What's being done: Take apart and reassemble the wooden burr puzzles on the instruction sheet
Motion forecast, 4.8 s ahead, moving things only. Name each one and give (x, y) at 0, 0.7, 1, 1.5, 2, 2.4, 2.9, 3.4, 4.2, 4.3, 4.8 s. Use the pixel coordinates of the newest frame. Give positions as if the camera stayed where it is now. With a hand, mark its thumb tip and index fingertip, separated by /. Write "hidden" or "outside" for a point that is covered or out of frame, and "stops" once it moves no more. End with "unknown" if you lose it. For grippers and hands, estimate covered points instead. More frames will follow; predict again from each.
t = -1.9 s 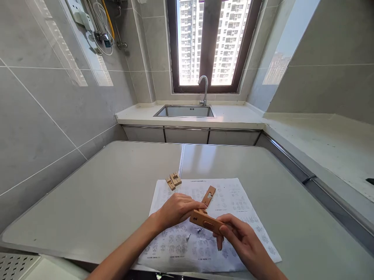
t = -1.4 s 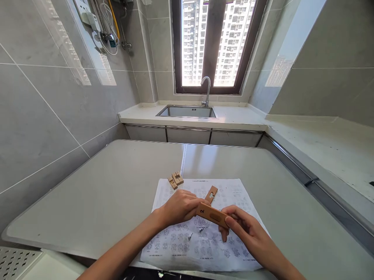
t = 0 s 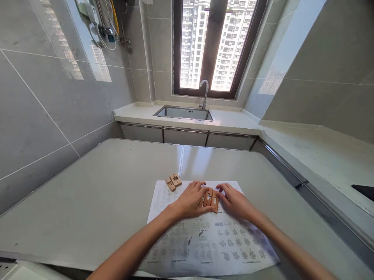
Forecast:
flat wooden piece with closed oval slot: (215, 201) (189, 212) (167, 205) (166, 188) stops
flat wooden piece with C-shaped slot: (208, 199) (182, 214) (160, 209) (160, 193) stops
flat wooden piece with C-shaped slot: (202, 201) hidden hidden hidden hidden (153, 198) (153, 194) stops
left hand: (213, 211)/(210, 193) (193, 227)/(194, 203) (172, 212)/(169, 194) (171, 194)/(165, 179) (172, 191)/(166, 177) (164, 177)/(161, 172) (163, 167)/(162, 168) (164, 171)/(163, 172) stops
right hand: (219, 192)/(217, 191) (236, 225)/(232, 223) (237, 223)/(233, 224) (237, 222)/(234, 225) (220, 210)/(216, 214) (208, 188)/(204, 191) stops

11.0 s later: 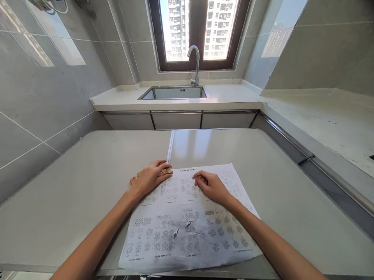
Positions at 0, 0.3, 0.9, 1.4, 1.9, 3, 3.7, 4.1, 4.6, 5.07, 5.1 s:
pale notched wooden block: hidden hidden (184, 184) (181, 187) (181, 187) (184, 189) (185, 190) stops
pale notched wooden block: hidden (180, 176) (188, 182) (185, 185) (185, 185) hidden hidden hidden hidden hidden hidden
pale notched wooden block: (168, 170) (187, 175) (193, 178) (184, 178) (182, 178) (173, 175) (169, 178) stops
left hand: (171, 174)/(171, 168) (186, 181)/(188, 171) (194, 187)/(199, 174) (187, 196)/(186, 172) (185, 196)/(183, 176) (189, 200)/(185, 181) (189, 200)/(185, 182) (190, 203)/(186, 182) (188, 206)/(185, 183) stops
right hand: (199, 181)/(194, 182) (199, 180)/(194, 180) (199, 178)/(195, 180) (197, 181)/(194, 183) (190, 194)/(190, 189) (191, 185)/(189, 182) (192, 187)/(192, 185) (192, 187)/(192, 187) (192, 190)/(195, 187) stops

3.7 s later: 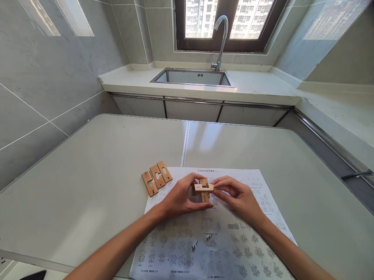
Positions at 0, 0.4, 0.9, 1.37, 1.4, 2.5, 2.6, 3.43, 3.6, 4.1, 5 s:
right hand: (216, 192)/(215, 189) (216, 192)/(216, 192) (215, 195)/(220, 193) (216, 194)/(222, 196) (216, 194)/(222, 196) (216, 193)/(224, 199) (217, 193)/(224, 199) (213, 194)/(212, 187) stops

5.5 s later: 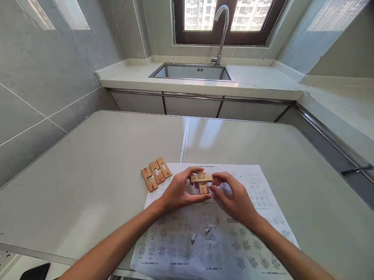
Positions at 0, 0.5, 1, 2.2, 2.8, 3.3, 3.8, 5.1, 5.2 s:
pale notched wooden block: hidden hidden hidden (209, 187) (214, 185) (217, 182) (218, 186) (212, 187) (211, 188)
right hand: (213, 186)/(212, 179) (207, 193)/(205, 187) (208, 195)/(206, 190) (211, 195)/(210, 174) (209, 194)/(209, 177) (211, 190)/(212, 178) (210, 188)/(214, 186) (215, 191)/(206, 200) (215, 193)/(201, 195)

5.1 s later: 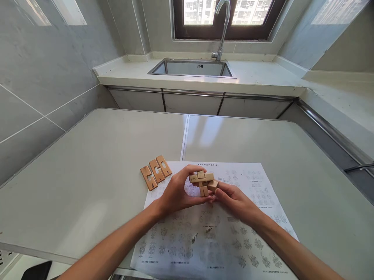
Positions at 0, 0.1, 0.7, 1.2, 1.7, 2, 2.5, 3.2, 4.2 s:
pale notched wooden block: (203, 186) (204, 187) (206, 192) (205, 192) (204, 197) (205, 193) (204, 193) (205, 195) (206, 199)
pale notched wooden block: (213, 186) (212, 187) (216, 192) (214, 191) (212, 194) (209, 189) stops
pale notched wooden block: (202, 178) (203, 179) (206, 184) (205, 183) (210, 187) (204, 182) (204, 183) (203, 184) (204, 188)
left hand: (213, 201)/(204, 173) (213, 203)/(205, 173) (214, 205)/(213, 179) (213, 203)/(210, 180) (214, 204)/(214, 186) (214, 205)/(210, 178) (213, 205)/(209, 180) (214, 210)/(207, 179) (216, 216)/(211, 183)
right hand: (216, 190)/(207, 199) (216, 192)/(202, 194) (215, 199)/(204, 175) (210, 199)/(209, 172) (207, 201)/(207, 180) (213, 189)/(207, 177) (213, 190)/(209, 178) (217, 185)/(209, 184) (216, 189)/(213, 196)

